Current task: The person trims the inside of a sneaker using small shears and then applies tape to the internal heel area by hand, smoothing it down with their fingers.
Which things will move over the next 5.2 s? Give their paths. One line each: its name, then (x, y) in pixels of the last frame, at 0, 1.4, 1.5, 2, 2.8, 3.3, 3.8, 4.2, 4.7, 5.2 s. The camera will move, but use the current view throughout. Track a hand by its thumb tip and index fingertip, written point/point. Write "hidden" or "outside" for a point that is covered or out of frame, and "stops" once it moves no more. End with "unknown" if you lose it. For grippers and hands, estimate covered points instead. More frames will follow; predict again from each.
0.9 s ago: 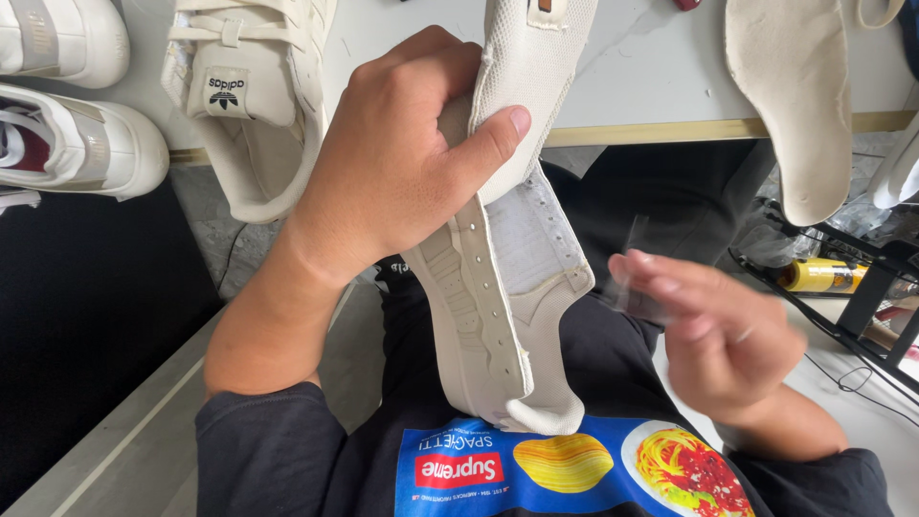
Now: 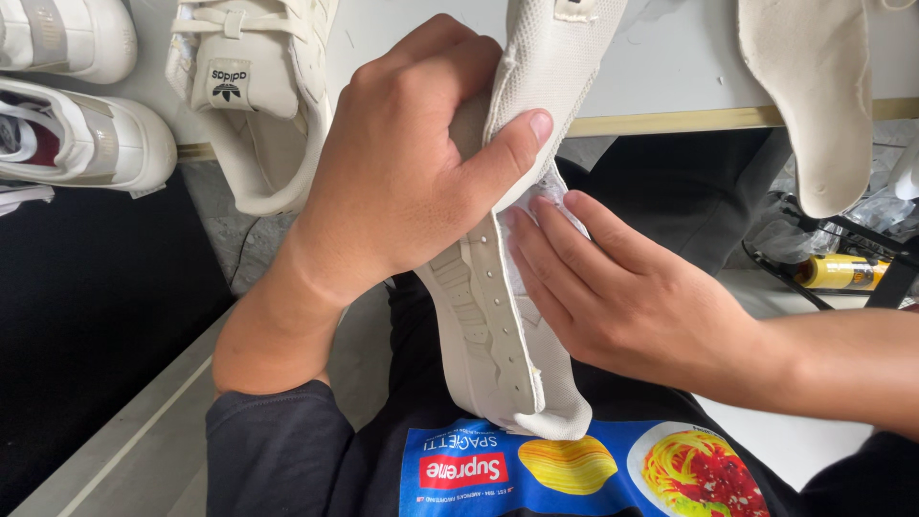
unlaced cream sneaker: (500, 237) (515, 251) (513, 253) (517, 245) (528, 228) (542, 215) (532, 210) (535, 213) (540, 209) (560, 211)
piece of clear tape: hidden hidden hidden hidden (589, 285) (527, 312) hidden hidden hidden hidden
left hand: (538, 124)/(502, 81) (579, 151)/(548, 123) (568, 153)/(542, 120) (572, 139)/(536, 111) (542, 121)/(506, 97) (573, 126)/(534, 100) (556, 142)/(537, 104) (535, 151)/(512, 120) (553, 125)/(520, 96) (572, 161)/(536, 117)
right hand: (568, 282)/(528, 229) (571, 254)/(578, 239) (566, 254)/(567, 228) (555, 280)/(549, 261) (631, 296)/(598, 251) (524, 303)/(537, 259) (530, 295)/(508, 240) (514, 285)/(498, 244) (637, 262)/(594, 229) (497, 314)/(509, 232)

